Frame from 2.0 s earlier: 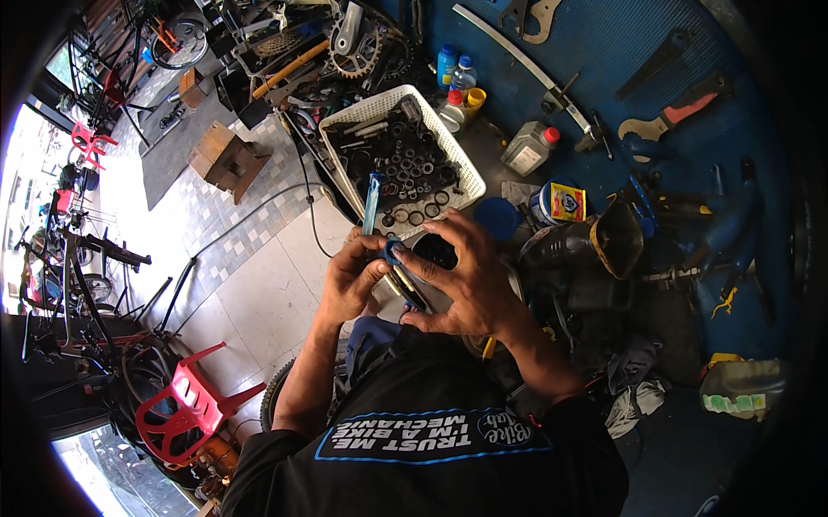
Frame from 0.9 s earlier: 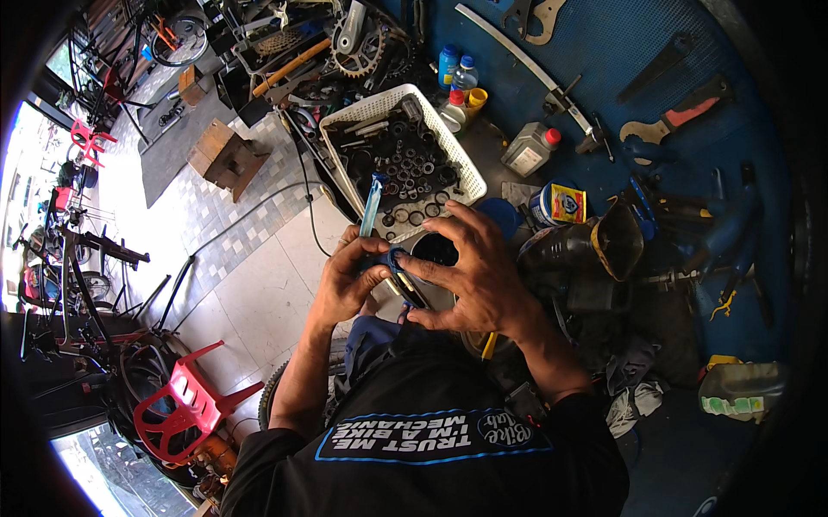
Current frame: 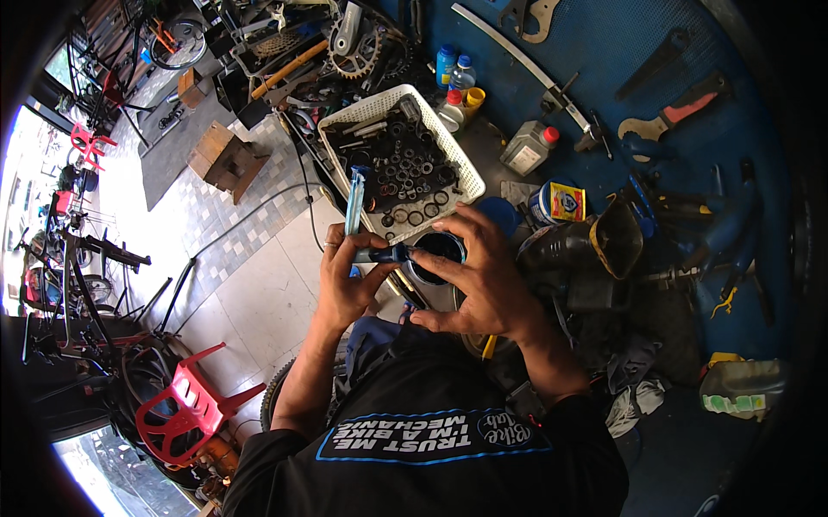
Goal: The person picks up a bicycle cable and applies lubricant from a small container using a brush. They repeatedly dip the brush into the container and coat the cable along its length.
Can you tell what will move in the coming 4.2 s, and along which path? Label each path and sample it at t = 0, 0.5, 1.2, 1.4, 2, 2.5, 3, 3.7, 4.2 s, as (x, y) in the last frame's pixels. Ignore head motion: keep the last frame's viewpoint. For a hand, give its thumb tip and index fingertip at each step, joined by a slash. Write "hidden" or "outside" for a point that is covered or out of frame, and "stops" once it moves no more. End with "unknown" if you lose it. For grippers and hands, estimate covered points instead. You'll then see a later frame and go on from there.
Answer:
blue crank arm with spindle: (352, 225) (354, 230) (341, 226) (343, 228) (361, 227) (358, 226) (372, 231) (360, 222) (355, 226)
left hand: (394, 266)/(380, 244) (380, 264)/(378, 245) (388, 263)/(371, 246) (386, 263)/(373, 247) (388, 269)/(385, 248) (381, 269)/(383, 249) (388, 277)/(391, 258) (372, 255)/(382, 249) (378, 261)/(375, 242)
right hand: (415, 323)/(418, 258) (400, 314)/(411, 258) (414, 328)/(408, 244) (409, 334)/(399, 252) (407, 324)/(398, 255) (420, 313)/(413, 246) (435, 327)/(403, 266) (448, 294)/(449, 234) (450, 284)/(446, 262)

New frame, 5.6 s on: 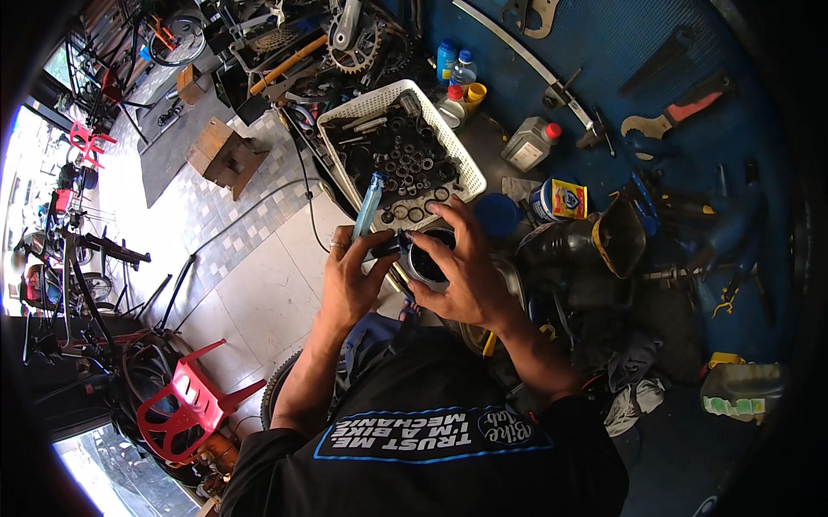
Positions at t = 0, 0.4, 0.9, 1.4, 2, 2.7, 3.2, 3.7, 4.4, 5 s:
blue crank arm with spindle: (362, 225) (363, 222) (359, 222) (360, 219) (362, 220) (357, 217) (364, 218) (355, 216) (357, 218) (345, 219)
right hand: (416, 285)/(417, 237) (408, 284)/(410, 243) (423, 285)/(416, 238) (420, 288)/(415, 245) (411, 293)/(405, 248) (428, 305)/(417, 250) (405, 310)/(396, 250) (427, 309)/(420, 244) (408, 316)/(403, 243) (397, 325)/(397, 249)

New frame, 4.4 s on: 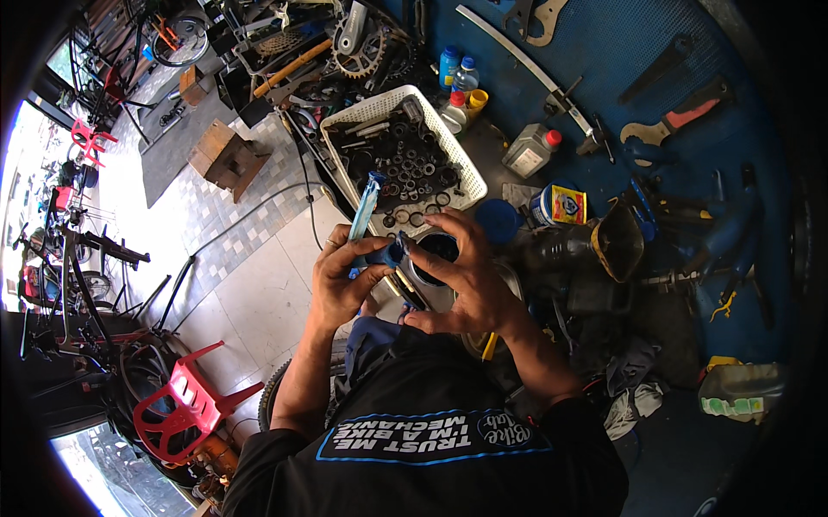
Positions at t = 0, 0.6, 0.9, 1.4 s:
blue crank arm with spindle: (360, 226) (348, 227) (343, 226) (364, 228)

